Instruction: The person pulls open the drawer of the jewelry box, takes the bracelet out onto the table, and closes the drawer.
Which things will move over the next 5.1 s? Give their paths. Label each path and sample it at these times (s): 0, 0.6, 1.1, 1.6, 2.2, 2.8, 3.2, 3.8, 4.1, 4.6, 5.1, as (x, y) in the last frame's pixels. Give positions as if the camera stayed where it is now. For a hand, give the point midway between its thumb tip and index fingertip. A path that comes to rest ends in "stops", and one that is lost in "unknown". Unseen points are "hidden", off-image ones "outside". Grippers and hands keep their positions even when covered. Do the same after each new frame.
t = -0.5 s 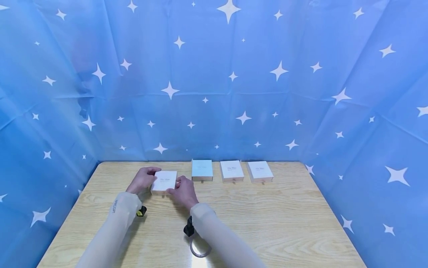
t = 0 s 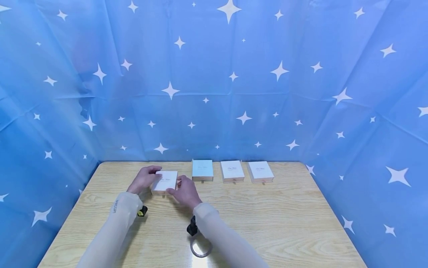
light blue jewelry box: (203, 170) (203, 170) (203, 170) (203, 170) (203, 169) (202, 172) (201, 176) (200, 183) (200, 188) (201, 193) (202, 193)
left hand: (166, 171) (177, 161) (193, 159) (201, 160) (203, 163) (201, 166) (200, 171) (199, 185) (200, 192) (201, 199) (201, 193)
right hand: (177, 185) (186, 181) (205, 173) (213, 171) (214, 172) (214, 173) (215, 175) (213, 179) (213, 181) (213, 184) (215, 181)

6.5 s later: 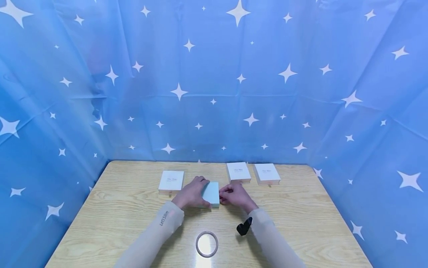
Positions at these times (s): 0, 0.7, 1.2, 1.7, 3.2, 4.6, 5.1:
right hand: (225, 194) (226, 195) (227, 195) (231, 195) (242, 196) (238, 189) (228, 194)

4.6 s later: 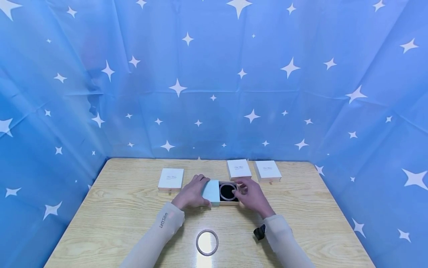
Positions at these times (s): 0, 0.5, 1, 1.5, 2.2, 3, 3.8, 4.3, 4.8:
pinkish bangle bracelet: (227, 192) (228, 192) (227, 191) (226, 191) (225, 191) (226, 190) (228, 192) (228, 200) (230, 216)
right hand: (239, 187) (229, 192) (227, 192) (226, 191) (226, 193) (226, 192) (227, 191) (226, 201) (230, 217)

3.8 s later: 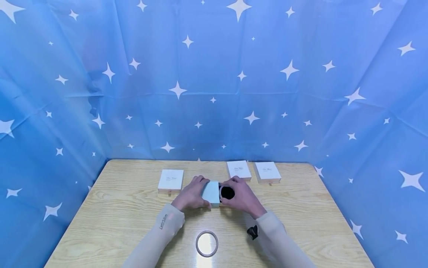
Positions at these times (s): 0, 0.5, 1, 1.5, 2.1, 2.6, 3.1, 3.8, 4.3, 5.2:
pinkish bangle bracelet: (227, 193) (228, 201) (230, 217) (232, 236) (233, 245) stops
right hand: (226, 192) (226, 202) (229, 218) (232, 237) (233, 249) (232, 249) (231, 236) (239, 193) (246, 185) (244, 195)

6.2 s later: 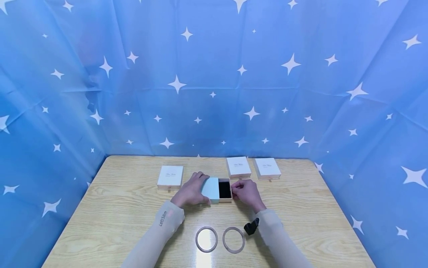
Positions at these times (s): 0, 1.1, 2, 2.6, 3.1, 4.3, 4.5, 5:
left hand: (216, 189) (215, 189) (216, 189) (216, 188) (210, 184) (205, 191) (204, 190) (204, 187)
right hand: (237, 190) (228, 190) (224, 190) (225, 188) (223, 182) (220, 185) stops

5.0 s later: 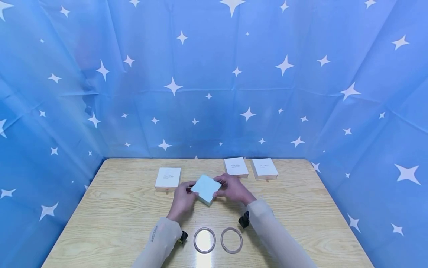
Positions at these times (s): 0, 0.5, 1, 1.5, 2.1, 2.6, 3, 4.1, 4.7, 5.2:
light blue jewelry box: (206, 189) (207, 188) (206, 186) (203, 182) (201, 179) (200, 179) (197, 177) stops
left hand: (201, 188) (203, 182) (202, 177) (201, 173) (199, 170) (203, 166) (214, 161) (234, 161) (235, 164) (234, 171)
right hand: (218, 187) (219, 188) (218, 186) (215, 184) (213, 181) (214, 181) (225, 175) (249, 169) stops

